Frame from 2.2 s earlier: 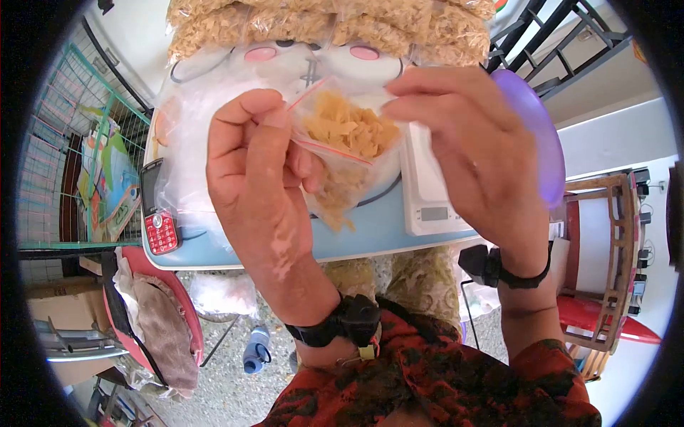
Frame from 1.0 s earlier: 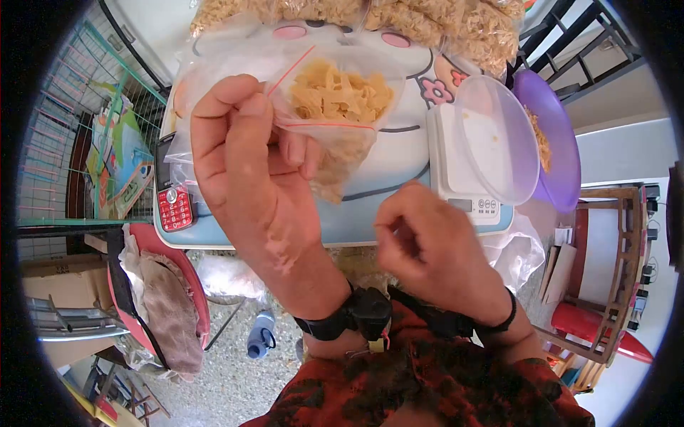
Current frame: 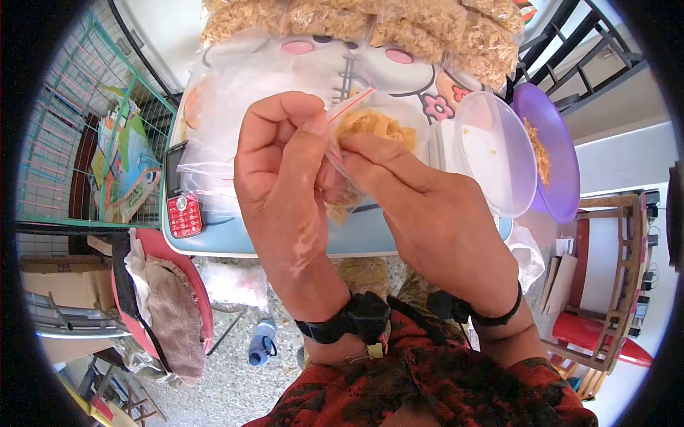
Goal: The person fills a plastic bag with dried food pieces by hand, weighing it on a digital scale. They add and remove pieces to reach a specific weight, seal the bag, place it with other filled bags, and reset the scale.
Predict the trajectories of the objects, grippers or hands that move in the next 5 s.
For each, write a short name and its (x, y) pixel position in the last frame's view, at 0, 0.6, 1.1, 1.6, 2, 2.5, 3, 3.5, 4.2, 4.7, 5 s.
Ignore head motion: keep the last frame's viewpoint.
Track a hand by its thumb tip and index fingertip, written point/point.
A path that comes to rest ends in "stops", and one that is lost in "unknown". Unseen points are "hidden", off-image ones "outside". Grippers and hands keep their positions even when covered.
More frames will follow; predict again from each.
clear zip bag of dried food pieces: (369, 144) (371, 138) (366, 138) (364, 149) (373, 161) (367, 175) (480, 256) (577, 359) (597, 317) (593, 282) (623, 199)
left hand: (312, 113)/(309, 103) (312, 108)/(307, 100) (308, 116)/(303, 103) (303, 111)/(296, 103) (327, 115)/(314, 108) (302, 116)/(289, 104) (501, 314)/(476, 163) (577, 354)/(623, 292) (619, 334)/(620, 327) (621, 351)/(652, 293) (513, 235)/(494, 198)
right hand: (400, 196)/(357, 169) (376, 198)/(357, 148) (369, 194)/(355, 139) (393, 179)/(402, 159) (403, 182)/(410, 163) (409, 185)/(417, 167) (508, 281)/(528, 263) (597, 354)/(603, 353) (563, 363)/(620, 281) (580, 336)/(601, 264) (636, 226)/(627, 187)

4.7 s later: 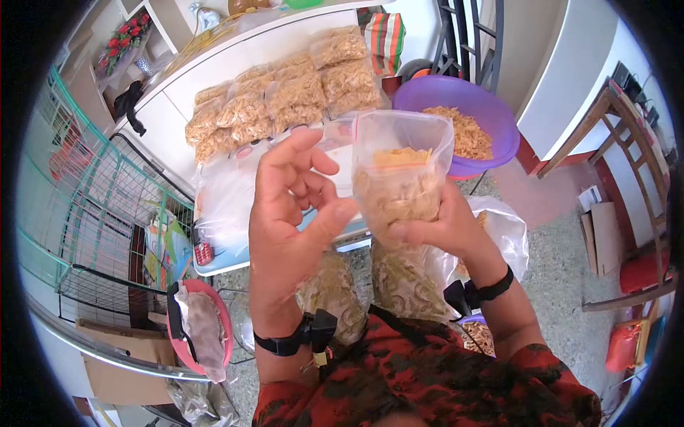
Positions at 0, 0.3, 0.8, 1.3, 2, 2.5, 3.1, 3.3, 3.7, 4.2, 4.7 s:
clear zip bag of dried food pieces: (401, 179) (439, 96) (380, 40) (333, 45) (328, 56) (325, 57) (325, 58) (325, 59) (331, 58) (331, 58) hidden
left hand: (354, 197)/(316, 136) (284, 188)/(280, 179) (270, 206)/(266, 203) stops
right hand: (394, 228)/(394, 161) (438, 101)/(431, 85) (373, 49)/(382, 37) (339, 57)/(340, 36) (342, 63)/(333, 43) (340, 61)/(331, 42) (343, 70)/(329, 48) (347, 74)/(328, 62) (350, 70)/(331, 53) (418, 165)/(413, 149) (406, 196)/(401, 177)

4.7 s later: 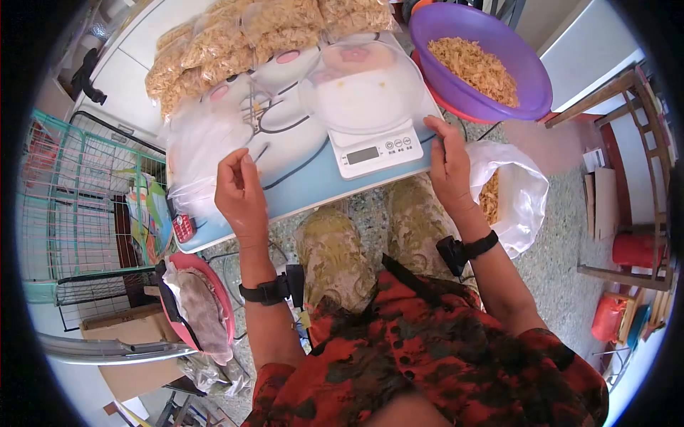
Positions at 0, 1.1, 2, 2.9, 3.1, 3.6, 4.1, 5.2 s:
translucent plastic bowl: (361, 88) (361, 88) (361, 88) (361, 91) (362, 93) (325, 77) (328, 81) (342, 90)
left hand: (247, 157)/(247, 152) (256, 92)/(271, 95) (268, 101)/(278, 104) (307, 85)/(297, 86) (316, 95)/(306, 85) (288, 95)/(281, 90) (287, 96)/(281, 91) (292, 97)/(290, 89)
right hand: (438, 144)/(433, 120) (432, 144)/(423, 125) (432, 143)/(424, 119) (433, 145)/(428, 122) (433, 145)/(427, 125) (397, 166)/(400, 145) (388, 169)/(391, 144) (422, 149)/(427, 133)

